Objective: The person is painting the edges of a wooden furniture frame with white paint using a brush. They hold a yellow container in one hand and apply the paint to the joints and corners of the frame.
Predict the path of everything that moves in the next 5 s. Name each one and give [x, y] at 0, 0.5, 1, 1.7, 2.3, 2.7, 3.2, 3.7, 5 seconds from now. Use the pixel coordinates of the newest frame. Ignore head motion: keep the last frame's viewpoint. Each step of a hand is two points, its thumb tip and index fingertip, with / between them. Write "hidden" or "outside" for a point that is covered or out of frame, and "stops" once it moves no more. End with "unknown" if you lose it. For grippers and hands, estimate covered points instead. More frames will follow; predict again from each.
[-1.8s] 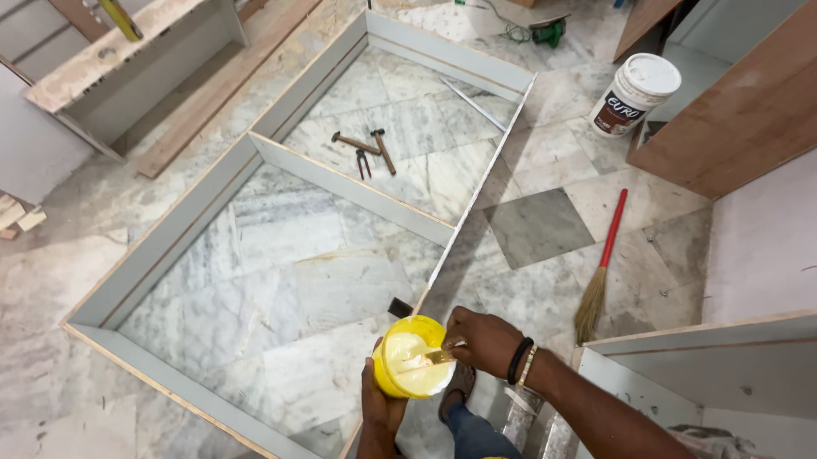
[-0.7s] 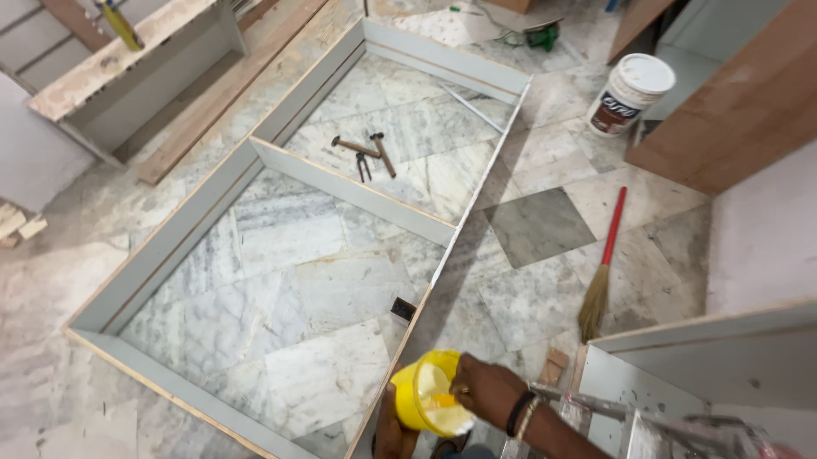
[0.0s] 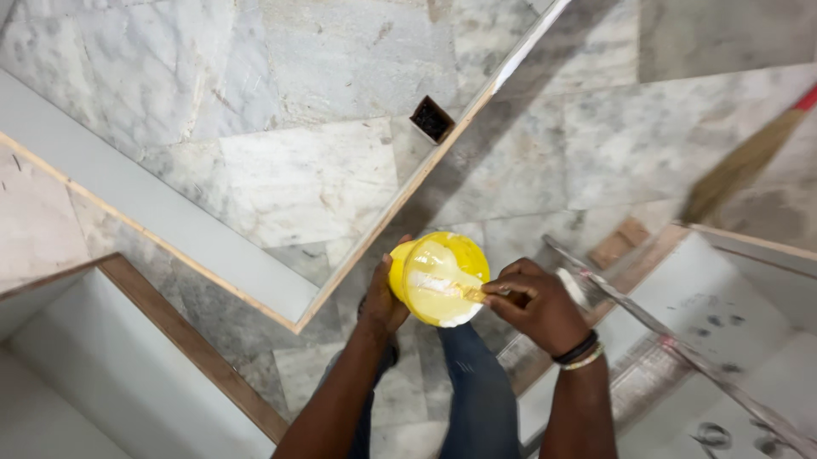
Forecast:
yellow plastic container: [438, 278] [469, 175] [481, 171] [455, 167] [451, 142] [470, 107] [449, 94] [463, 79] [473, 78]
flat paint-covered applicator stick: [467, 293] [509, 200] [515, 179] [495, 164] [515, 125] [566, 117] [528, 77] [515, 94] [494, 122]
left hand: [385, 255]/[411, 239] [423, 178]/[455, 165] [439, 164]/[474, 155] [413, 163]/[446, 149] [416, 153]/[443, 132] [430, 122]/[460, 97] [408, 114]/[434, 82] [408, 100]/[441, 69] [410, 101]/[444, 70]
right hand: [487, 302]/[486, 289] [528, 217]/[529, 198] [529, 192]/[524, 185] [507, 182]/[504, 168] [530, 146]/[525, 131] [567, 149]/[566, 126] [536, 94]/[527, 78] [516, 111]/[523, 91] [496, 132]/[497, 115]

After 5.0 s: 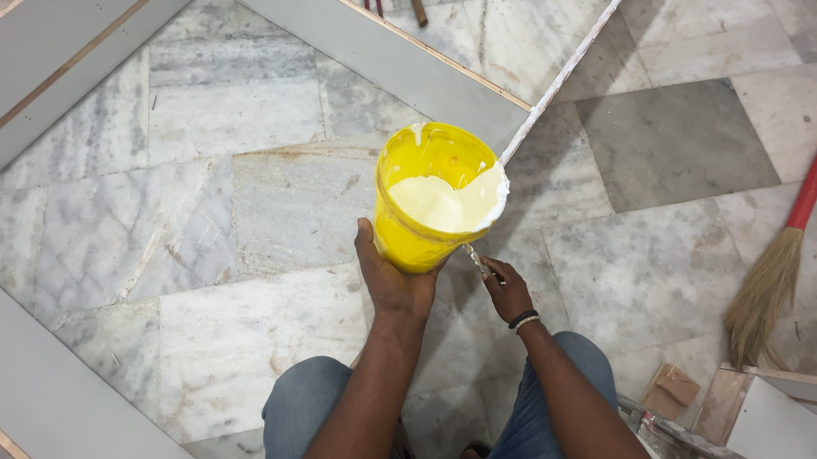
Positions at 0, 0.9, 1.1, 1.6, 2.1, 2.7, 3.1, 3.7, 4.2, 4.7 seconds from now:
yellow plastic container: [438, 195] [440, 189] [443, 190] [440, 188] [439, 194] [441, 194] [445, 194] [434, 184] [421, 193] [412, 194]
flat paint-covered applicator stick: [480, 264] [465, 286] [466, 284] [495, 243] hidden hidden hidden hidden [504, 213] [484, 237]
left hand: [358, 222]/[404, 191] [358, 219]/[405, 187] [359, 219]/[406, 188] [357, 219]/[404, 189] [354, 226]/[405, 193] [352, 227]/[405, 194] [354, 227]/[404, 194] [348, 226]/[399, 192] [337, 232]/[387, 193] [326, 237]/[371, 197]
right hand: [484, 276]/[483, 257] [482, 302]/[474, 284] [483, 298]/[474, 285] [507, 260]/[501, 248] [468, 249]/[466, 247] [491, 231]/[491, 230] [481, 242]/[482, 241] [439, 307]/[441, 287] [505, 228]/[506, 211] [434, 298]/[439, 280]

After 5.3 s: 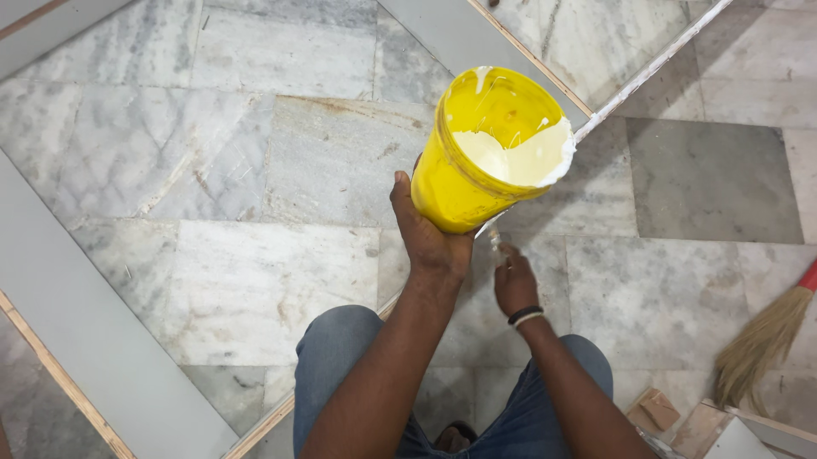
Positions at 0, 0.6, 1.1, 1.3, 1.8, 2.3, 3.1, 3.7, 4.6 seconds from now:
yellow plastic container: [492, 148] [485, 135] [487, 143] [481, 141] [488, 140] [462, 147] [447, 131] [398, 174] [386, 244]
flat paint-covered applicator stick: [497, 246] hidden hidden hidden [473, 282] [445, 279] [444, 270] [443, 264] [446, 227]
left hand: [397, 177]/[443, 146] [389, 168]/[434, 136] [391, 172]/[433, 139] [387, 173]/[433, 140] [391, 173]/[426, 139] [370, 177]/[412, 144] [358, 168]/[411, 134] [360, 191]/[383, 157] [496, 210]/[485, 197]
right hand: [498, 265]/[501, 244] [444, 338]/[446, 314] [432, 310]/[435, 286] [432, 303]/[439, 285] [474, 296]/[473, 275] [444, 288]/[449, 267] [419, 302]/[414, 287] [451, 295]/[452, 276] [455, 271]/[411, 236]

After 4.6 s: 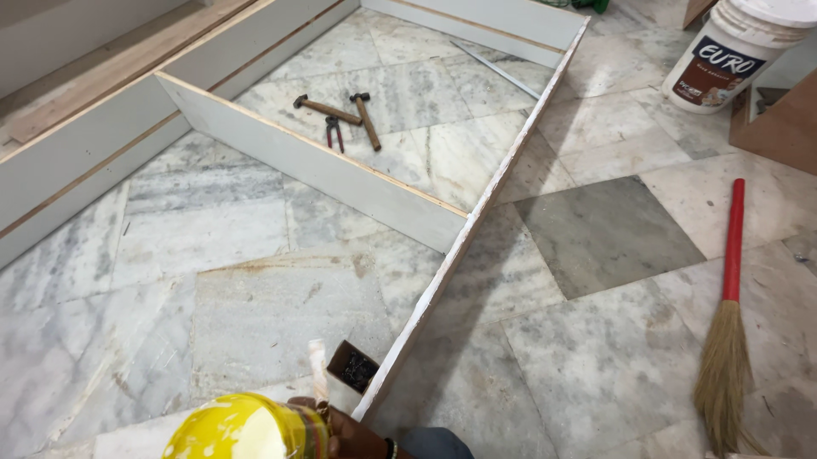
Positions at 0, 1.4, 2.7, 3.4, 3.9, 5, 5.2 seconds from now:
yellow plastic container: [245, 431] [315, 360] outside outside outside outside outside
flat paint-covered applicator stick: [320, 386] outside [168, 458] outside outside outside outside
left hand: [355, 359]/[352, 345] outside outside outside outside outside outside
right hand: [330, 436]/[291, 405] [321, 359]/[280, 356] outside outside outside outside outside

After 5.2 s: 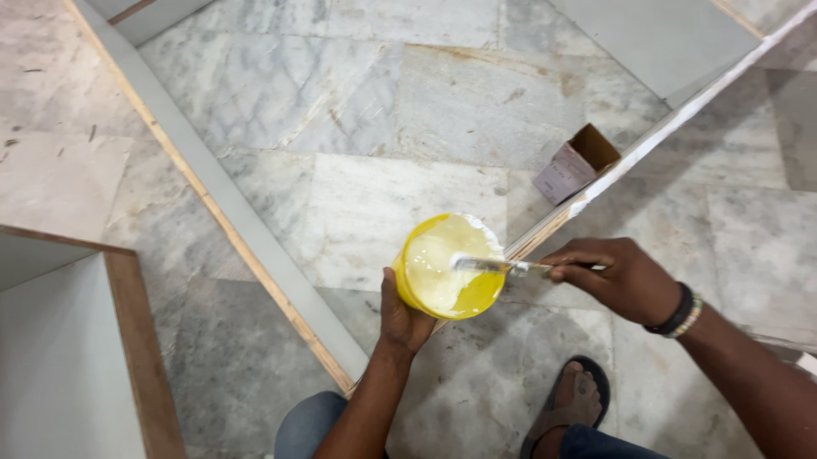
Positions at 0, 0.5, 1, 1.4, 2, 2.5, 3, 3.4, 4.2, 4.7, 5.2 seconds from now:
yellow plastic container: [451, 268] [450, 285] [440, 305] [439, 302] [430, 302] [434, 299] [421, 304] [414, 295] [376, 287] [373, 283] [365, 277]
flat paint-covered applicator stick: [517, 268] [573, 262] [597, 242] [587, 248] [567, 230] [558, 291] [516, 258] [542, 291] [515, 307] [484, 339] [467, 322]
left hand: [383, 269]/[426, 244] [388, 280]/[429, 261] [379, 294]/[423, 281] [380, 295]/[421, 279] [374, 297]/[411, 277] [379, 295]/[414, 274] [367, 302]/[403, 280] [360, 300]/[395, 275] [325, 301]/[354, 270] [319, 299]/[352, 267] [309, 298]/[345, 264]
right hand: [553, 277]/[541, 263] [593, 274]/[573, 266] [610, 265]/[603, 247] [603, 274]/[598, 252] [586, 251]/[579, 234] [574, 310]/[572, 292] [531, 287]/[530, 263] [553, 315]/[553, 294] [524, 336]/[522, 311] [499, 363]/[492, 340] [491, 342]/[480, 316]

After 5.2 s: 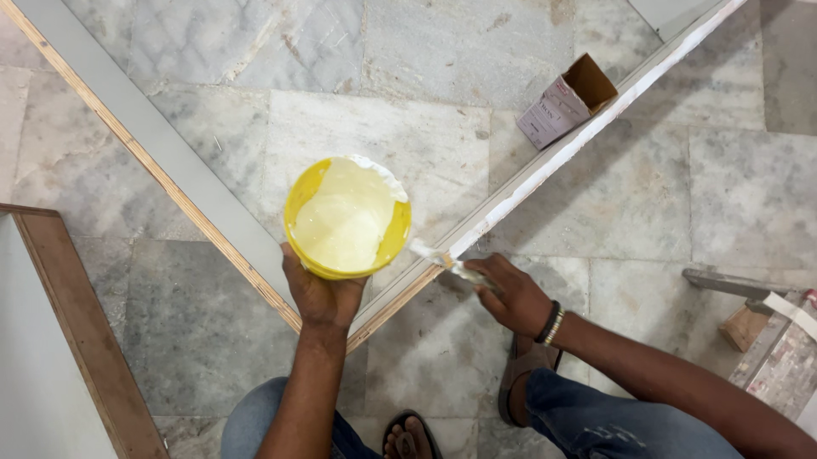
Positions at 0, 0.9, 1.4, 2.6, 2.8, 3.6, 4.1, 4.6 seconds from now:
yellow plastic container: [346, 218] [307, 215] [277, 198] [252, 207] [273, 213] [254, 203] [256, 256] [315, 262]
flat paint-covered applicator stick: [456, 266] [439, 276] [509, 237] [434, 318] [400, 302] [399, 329] [379, 106] [416, 260]
left hand: [280, 243]/[321, 202] [231, 257]/[281, 206] [203, 265]/[253, 203] [183, 265]/[232, 206] [194, 265]/[251, 207] [188, 271]/[210, 204] [148, 293]/[195, 233] [230, 243]/[275, 204]
right hand: [480, 287]/[470, 261] [453, 300]/[448, 276] [525, 261]/[525, 237] [437, 350]/[443, 328] [403, 324]/[407, 302] [404, 350]/[407, 324] [393, 147]/[384, 101] [444, 270]/[435, 245]

